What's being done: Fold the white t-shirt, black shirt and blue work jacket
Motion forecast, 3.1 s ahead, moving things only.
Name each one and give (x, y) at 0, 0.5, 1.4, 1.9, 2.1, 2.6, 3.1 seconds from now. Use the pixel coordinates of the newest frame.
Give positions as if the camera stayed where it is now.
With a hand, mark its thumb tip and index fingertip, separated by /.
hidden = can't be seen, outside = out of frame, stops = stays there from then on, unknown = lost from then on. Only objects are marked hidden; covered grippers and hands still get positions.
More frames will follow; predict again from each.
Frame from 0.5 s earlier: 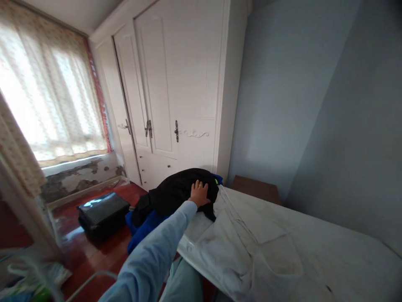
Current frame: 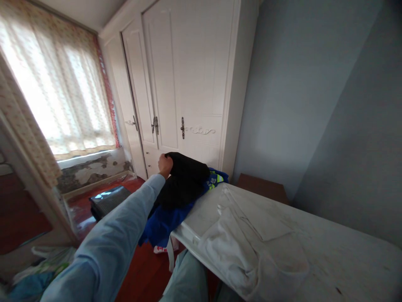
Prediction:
white t-shirt: (248, 245) (248, 245) (248, 245) (248, 245) (243, 241) (250, 242) (247, 257)
crumpled white tissue: hidden hidden outside outside (305, 290) (290, 261) (280, 241)
left hand: (171, 160)/(172, 158) (209, 189)/(216, 183) (252, 246)/(253, 236) (252, 252)/(252, 239) (252, 257)/(254, 240) (229, 241)/(227, 231) (223, 218)/(224, 207)

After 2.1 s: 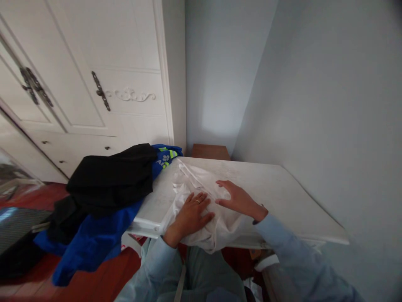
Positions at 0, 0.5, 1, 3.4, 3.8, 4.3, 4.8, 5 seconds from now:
white t-shirt: (204, 204) (210, 203) (209, 214) (214, 203) (224, 212) (222, 212) stops
crumpled white tissue: (251, 220) (240, 204) (231, 192) hidden hidden hidden hidden hidden
left hand: (213, 216)/(212, 201) (192, 213)/(189, 205) (183, 194)/(182, 183) (187, 202)/(178, 201) (208, 188)/(210, 180) (170, 163)/(169, 161) (197, 186)/(196, 182) (185, 169)/(183, 172)
right hand: (218, 201)/(216, 185) (244, 147)/(243, 148) (224, 196)/(218, 186) (285, 151)/(283, 149) (250, 193)/(241, 180) (255, 201)/(252, 194) (226, 174)/(222, 167) (226, 172)/(221, 165)

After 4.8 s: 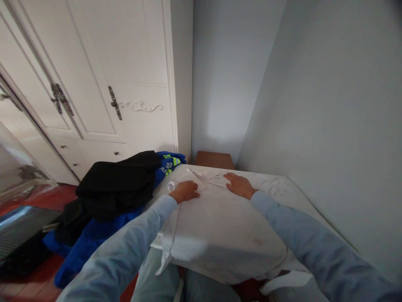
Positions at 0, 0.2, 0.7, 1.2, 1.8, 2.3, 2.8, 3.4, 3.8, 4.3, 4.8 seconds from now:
white t-shirt: (223, 225) (220, 224) (217, 221) (213, 217) (221, 218) (219, 216) (218, 214) (220, 218) (218, 222) (219, 220) (217, 223)
crumpled white tissue: hidden hidden hidden hidden hidden hidden hidden (290, 213) (289, 213) (288, 213) (290, 228)
left hand: (198, 196)/(197, 191) (187, 177)/(184, 180) (191, 174)/(190, 166) (205, 190)/(200, 180) (206, 176)/(201, 172) (205, 175)/(203, 170) (204, 172)/(201, 166) (190, 192)/(191, 186) (175, 194)/(175, 187) (163, 223)/(173, 212) (173, 233)/(179, 214)
right hand: (228, 184)/(224, 176) (228, 182)/(224, 174) (226, 173)/(222, 169) (219, 170)/(219, 171) (238, 179)/(233, 174) (238, 175)/(230, 166) (238, 176)/(233, 166) (272, 198)/(270, 191) unknown

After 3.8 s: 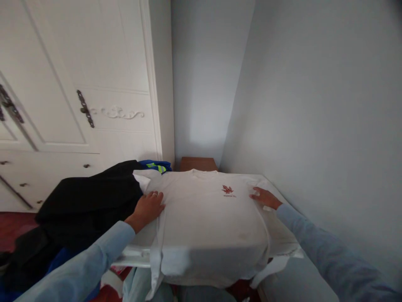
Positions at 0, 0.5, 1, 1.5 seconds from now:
crumpled white tissue: (266, 206) (265, 206) (268, 219) (272, 235)
left hand: (163, 203)/(162, 196) (151, 237)/(161, 223) (163, 245)/(169, 224) (172, 215)/(173, 206)

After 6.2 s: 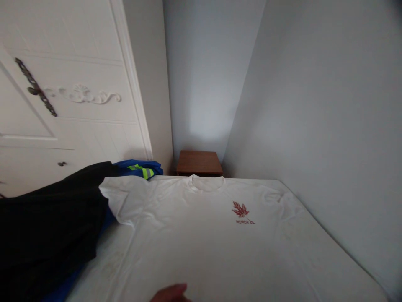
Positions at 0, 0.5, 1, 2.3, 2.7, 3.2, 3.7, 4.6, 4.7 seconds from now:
white t-shirt: (207, 243) (204, 242) (206, 242) (199, 240) (202, 243) (203, 240) (204, 237) (208, 238) (205, 240)

